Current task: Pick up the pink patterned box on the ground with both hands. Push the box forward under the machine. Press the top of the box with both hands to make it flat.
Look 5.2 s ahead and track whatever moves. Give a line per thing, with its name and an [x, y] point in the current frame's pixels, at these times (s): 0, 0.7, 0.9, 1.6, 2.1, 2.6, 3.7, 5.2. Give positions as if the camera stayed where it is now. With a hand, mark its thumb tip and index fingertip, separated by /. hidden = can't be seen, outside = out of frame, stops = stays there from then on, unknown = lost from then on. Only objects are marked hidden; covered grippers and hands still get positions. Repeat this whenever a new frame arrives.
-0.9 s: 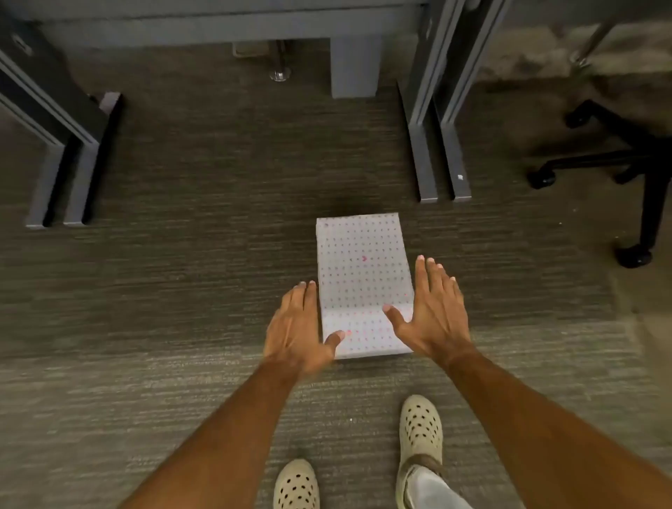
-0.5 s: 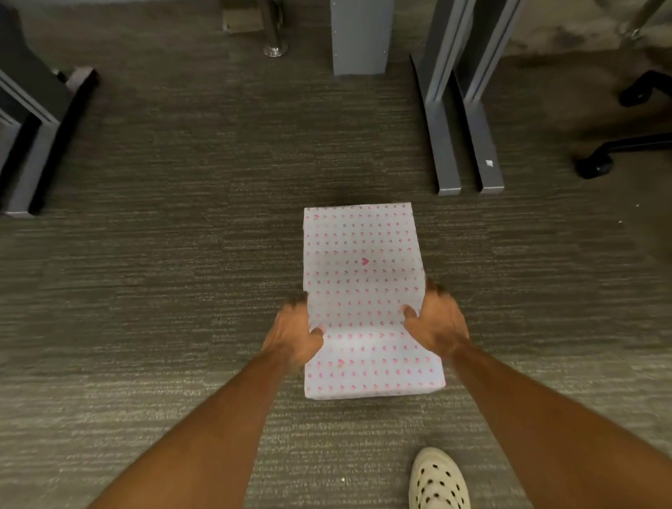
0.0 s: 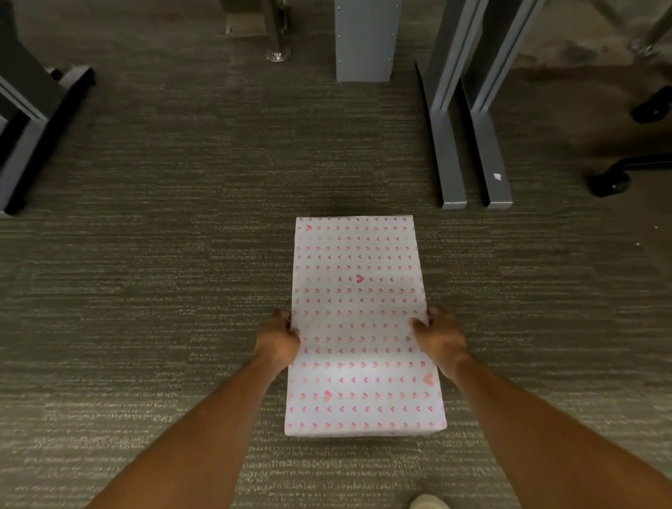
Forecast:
white box with pink heart pattern: [361, 319] [371, 313] [362, 288] [354, 212] [360, 172] [362, 163] [362, 170] [362, 170]
left hand: [293, 328]/[293, 318] [292, 321]/[294, 314] [284, 300]/[285, 291] [288, 212]/[289, 209] [304, 179]/[308, 177] [308, 168]/[309, 166] [351, 152]/[322, 111] [343, 162]/[319, 121]
right hand: [411, 320]/[417, 314] [427, 314]/[428, 309] [420, 286]/[421, 282] [407, 204]/[408, 205] [405, 165]/[410, 170] [402, 160]/[410, 160] [380, 154]/[405, 114] [388, 152]/[409, 122]

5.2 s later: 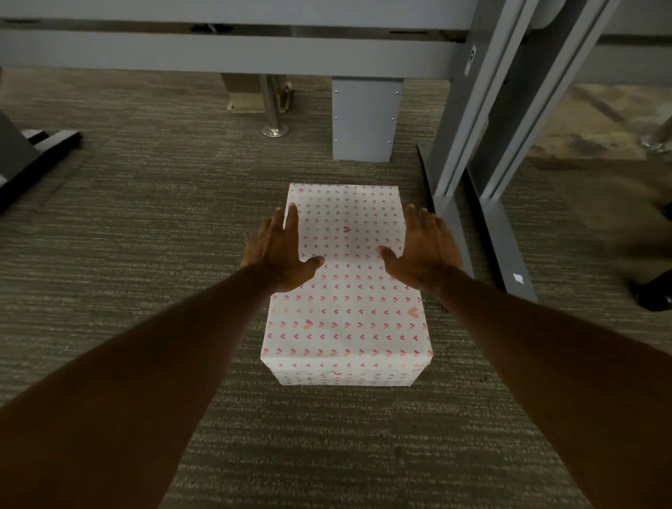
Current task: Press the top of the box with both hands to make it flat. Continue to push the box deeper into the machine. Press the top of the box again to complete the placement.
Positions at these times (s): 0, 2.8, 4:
white box with pink heart pattern: [346, 271] [399, 218] [405, 231]
left hand: [322, 259]/[295, 207] [345, 214]/[339, 210] [391, 263]/[373, 192]
right hand: [381, 250]/[409, 214] [441, 210]/[448, 214] [409, 258]/[454, 200]

